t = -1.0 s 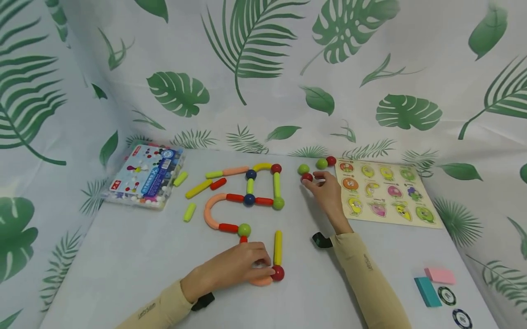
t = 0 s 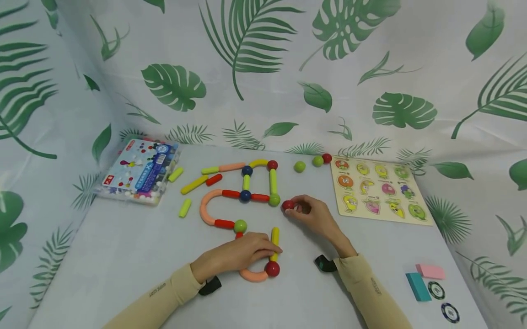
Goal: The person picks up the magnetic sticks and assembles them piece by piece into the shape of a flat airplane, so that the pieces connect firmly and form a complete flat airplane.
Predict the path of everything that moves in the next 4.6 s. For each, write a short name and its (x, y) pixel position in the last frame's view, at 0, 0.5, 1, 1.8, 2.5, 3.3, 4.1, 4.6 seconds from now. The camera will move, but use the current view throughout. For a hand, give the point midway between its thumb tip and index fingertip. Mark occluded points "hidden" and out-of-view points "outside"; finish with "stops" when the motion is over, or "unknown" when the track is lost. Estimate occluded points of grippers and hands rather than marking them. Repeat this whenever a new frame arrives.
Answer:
red magnetic ball: (287, 207) (278, 219) (277, 222) (278, 222) (278, 222) (278, 223) (276, 224) (273, 226)
short lime green magnetic stick: (184, 208) (184, 208) (184, 208) (191, 205) (198, 202) (261, 223) (259, 225) (256, 227)
left hand: (285, 255) (286, 255) (286, 257) (207, 199) (210, 205) (271, 225) (263, 229) (260, 229)
right hand: (298, 207) (289, 221) (288, 223) (288, 224) (288, 224) (288, 225) (286, 226) (283, 227)

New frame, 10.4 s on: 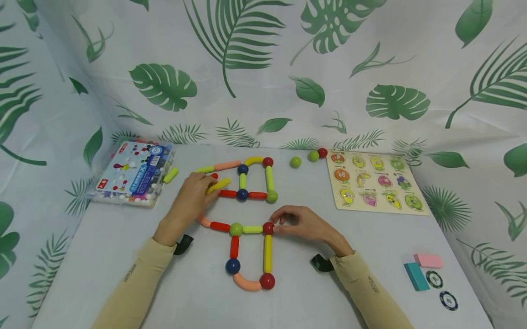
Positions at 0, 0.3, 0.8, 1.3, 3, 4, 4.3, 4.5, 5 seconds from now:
long yellow magnetic stick: (217, 186) (257, 198) (289, 219) (286, 220) (290, 206) stops
short lime green magnetic stick: (206, 169) (206, 169) (206, 169) (206, 169) (206, 169) (207, 170) (199, 177) (192, 180) (185, 185)
long peach magnetic stick: (227, 165) (227, 165) (227, 165) (227, 165) (227, 165) (227, 165) (218, 169) (212, 173) (206, 179)
left hand: (228, 188) (266, 200) (297, 220) (278, 212) (260, 231) (223, 169) (215, 176) (208, 180) (199, 186)
right hand: (283, 225) (297, 213) (315, 205) (305, 214) stops

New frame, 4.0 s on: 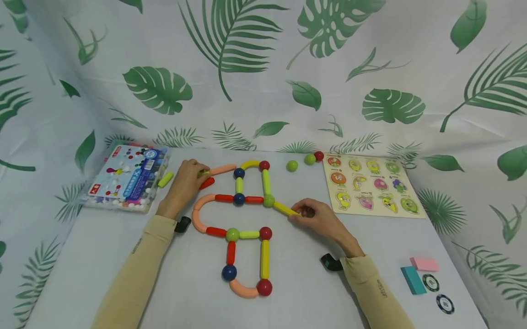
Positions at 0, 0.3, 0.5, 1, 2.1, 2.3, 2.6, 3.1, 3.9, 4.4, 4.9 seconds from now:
short lime green magnetic stick: (203, 174) (195, 181) (187, 184) (180, 189) (174, 194) stops
long peach magnetic stick: (223, 169) (214, 172) (208, 177) (202, 182) (205, 179) (222, 183) (262, 204) (295, 237) (291, 241) stops
left hand: (219, 173) (210, 179) (203, 183) (195, 190) (209, 185) (225, 189) (261, 209) (293, 237) (267, 226) (257, 236) (256, 236)

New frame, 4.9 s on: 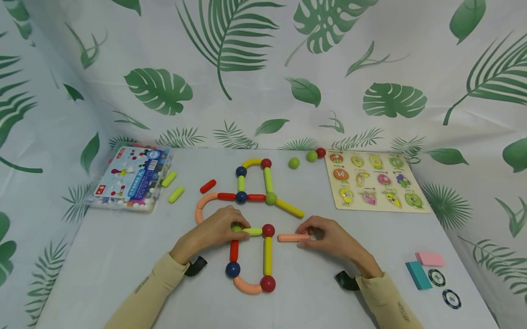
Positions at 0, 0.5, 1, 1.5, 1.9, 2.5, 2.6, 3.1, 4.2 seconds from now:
green magnetic ball: (294, 163) (294, 163) (294, 163) (294, 163) (294, 163) (294, 163) (294, 163) (294, 164) (312, 220)
right hand: (307, 237) (306, 232) (302, 228) (304, 226) (313, 217) (309, 174) (307, 168) (302, 163) (322, 219)

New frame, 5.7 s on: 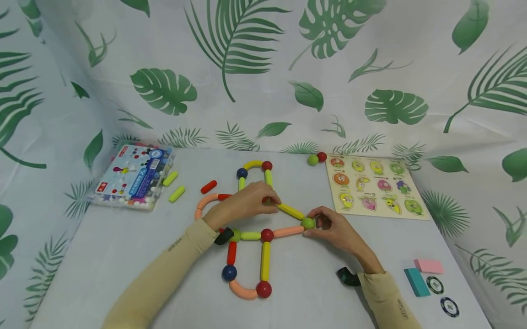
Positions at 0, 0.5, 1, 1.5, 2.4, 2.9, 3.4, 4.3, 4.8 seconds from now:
red magnetic ball: (267, 235) (267, 235) (267, 235) (267, 235) (267, 235) (263, 236) (257, 235) stops
long yellow magnetic stick: (290, 211) (291, 212) (292, 212) (290, 213) (290, 213) (285, 212) (280, 212) stops
long peach magnetic stick: (288, 231) (288, 231) (288, 231) (289, 231) (288, 229) (285, 228) (279, 227) stops
green magnetic ball: (308, 224) (308, 223) (309, 222) (309, 223) (307, 222) (304, 222) (299, 220) stops
left hand: (286, 209) (295, 209) (295, 209) (294, 228) (289, 233) (286, 232) (280, 232) (253, 203) (218, 189)
right hand: (316, 225) (316, 225) (316, 224) (316, 224) (314, 224) (310, 224) (305, 222) stops

